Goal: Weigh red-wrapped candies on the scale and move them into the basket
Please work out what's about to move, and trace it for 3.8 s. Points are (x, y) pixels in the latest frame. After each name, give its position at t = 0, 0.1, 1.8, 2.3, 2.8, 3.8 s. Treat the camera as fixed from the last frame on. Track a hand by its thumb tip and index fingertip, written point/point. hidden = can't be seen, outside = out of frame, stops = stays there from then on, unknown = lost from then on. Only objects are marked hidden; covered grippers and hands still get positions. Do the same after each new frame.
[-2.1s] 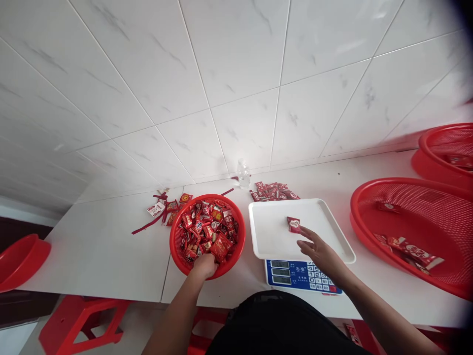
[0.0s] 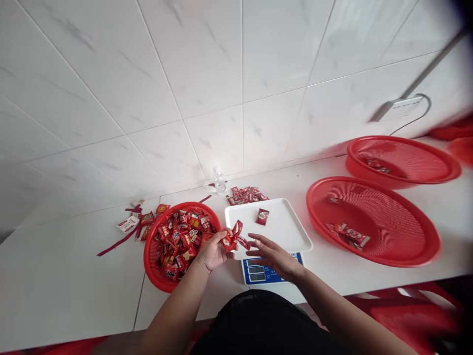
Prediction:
handful of red-wrapped candies: (234, 237) (245, 237) (250, 239) (255, 240) stops
left hand: (224, 231)/(229, 235) (240, 230)/(245, 232) unknown
right hand: (259, 241)/(250, 236) (261, 238)/(252, 233) (253, 250)/(248, 238) (269, 248)/(266, 239) (261, 247)/(257, 239) (268, 251)/(262, 243)

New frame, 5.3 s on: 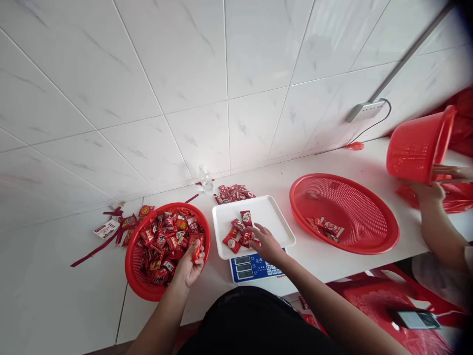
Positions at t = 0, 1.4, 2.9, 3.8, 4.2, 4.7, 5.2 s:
small orange-red candy: (197, 250) (203, 263) hidden hidden hidden hidden hidden
red and white candy packet: hidden hidden hidden (178, 263) (175, 250) hidden hidden
left hand: (198, 243)/(199, 241) (206, 249)/(204, 248) (198, 267)/(193, 255) (182, 251)/(186, 253) (174, 240)/(177, 237) (179, 275)/(163, 249) (163, 255)/(158, 250)
right hand: (250, 240)/(247, 227) (235, 249)/(232, 235) (231, 266)/(228, 260) (233, 265)/(230, 262) stops

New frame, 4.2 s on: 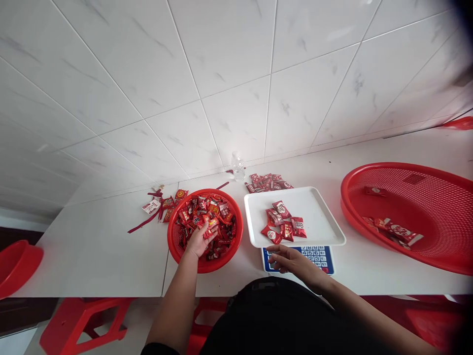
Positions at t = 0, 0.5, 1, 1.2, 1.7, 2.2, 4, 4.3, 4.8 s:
shiny red candy packet: hidden hidden (193, 232) (196, 222) hidden hidden hidden hidden hidden
left hand: (208, 221)/(211, 219) (211, 253)/(197, 229) (198, 234)/(193, 229) (198, 226)/(195, 223) (198, 227)/(201, 227) (209, 251)/(205, 246) (218, 258)/(216, 251) (216, 252)/(215, 249) (204, 227)/(208, 228)

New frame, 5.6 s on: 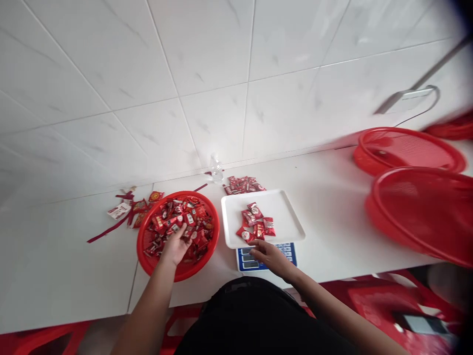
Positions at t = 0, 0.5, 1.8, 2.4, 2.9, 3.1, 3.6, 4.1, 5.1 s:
handful of red-wrapped candies: (255, 228) (253, 226) (249, 219) (324, 203) (328, 211) stops
maroon candy packet with white print: (188, 233) (206, 232) (204, 239) (204, 239) (206, 240) (203, 245) (206, 246) (216, 243) (301, 254)
left hand: (188, 226)/(188, 226) (200, 229)/(203, 227) (201, 234)/(203, 234) (200, 234)/(202, 233) (202, 235)/(205, 234) (200, 238)/(204, 238) (203, 238)/(206, 237) (211, 238)/(213, 236) (274, 242)/(273, 240)
right hand: (252, 249)/(248, 245) (267, 228)/(264, 217) (250, 226)/(245, 219) (321, 203)/(323, 196) (247, 219)/(251, 206) (233, 220)/(235, 207) (243, 214)/(246, 218) (346, 197)/(338, 207) (295, 251)/(294, 258)

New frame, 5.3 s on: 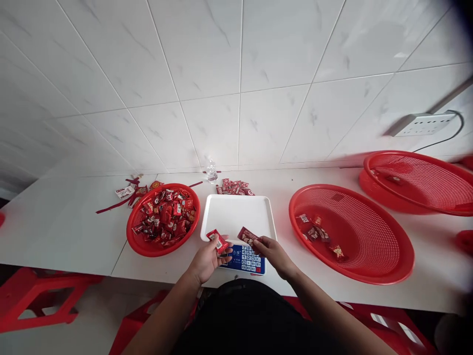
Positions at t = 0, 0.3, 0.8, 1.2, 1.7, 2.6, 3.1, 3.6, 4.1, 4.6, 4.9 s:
maroon candy packet with white print: (248, 237) (243, 226) (220, 221) stops
red candy packet with white patch: (217, 241) (218, 242) (215, 255) (206, 257) (217, 237) (217, 222) stops
small bunch of dark red candies: hidden hidden hidden hidden hidden hidden (167, 226) (190, 240) (194, 241) (214, 241) (230, 231)
left hand: (219, 235)/(227, 237) (222, 238)/(229, 242) (220, 260)/(222, 265) (208, 260)/(210, 266) (168, 228)/(170, 226) (150, 234)/(158, 230) (173, 227)/(176, 223) (192, 237)/(196, 235) (198, 241)/(203, 231) (199, 243)/(203, 236) (181, 236)/(183, 233)
right hand: (252, 239)/(252, 247) (249, 233)/(249, 226) (215, 253)/(222, 260) (209, 253)/(216, 267) (219, 238)/(221, 249) (237, 236)/(238, 224) (215, 249)/(217, 238) (199, 244)/(202, 249) (212, 236)/(209, 227) (221, 237)/(226, 234) (234, 238)/(242, 229)

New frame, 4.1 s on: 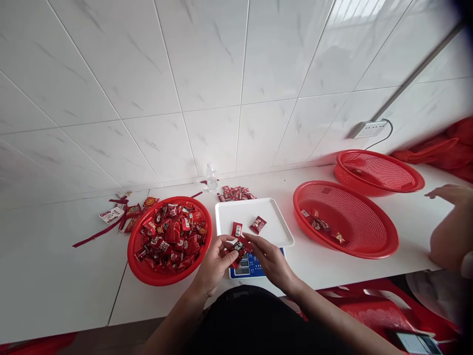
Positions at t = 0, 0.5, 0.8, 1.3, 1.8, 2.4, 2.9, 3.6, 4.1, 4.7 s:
small bunch of dark red candies: (239, 250) (246, 249) (255, 236) stops
red candy packet with gold print: hidden hidden hidden hidden hidden (175, 242) (201, 245) (243, 246) (239, 253) (239, 256)
red-wrapped candy: hidden hidden hidden hidden hidden (175, 253) (200, 256) (204, 252) hidden hidden
left hand: (238, 251)/(236, 240) (226, 255)/(226, 247) (196, 253)/(197, 249) (197, 259)/(193, 247) (190, 265)/(193, 250) (176, 239)/(174, 231) (201, 233)/(199, 234) (200, 242)/(202, 242) (175, 237)/(179, 235) (196, 254)/(196, 248)
right hand: (250, 242)/(240, 235) (250, 243)/(250, 240) (259, 243)/(261, 232) (254, 247)/(253, 237) (255, 248)/(253, 239) (253, 250)/(250, 240) (243, 251)/(237, 250) (246, 247)/(244, 256) (242, 254)/(240, 262) (242, 258)/(239, 264)

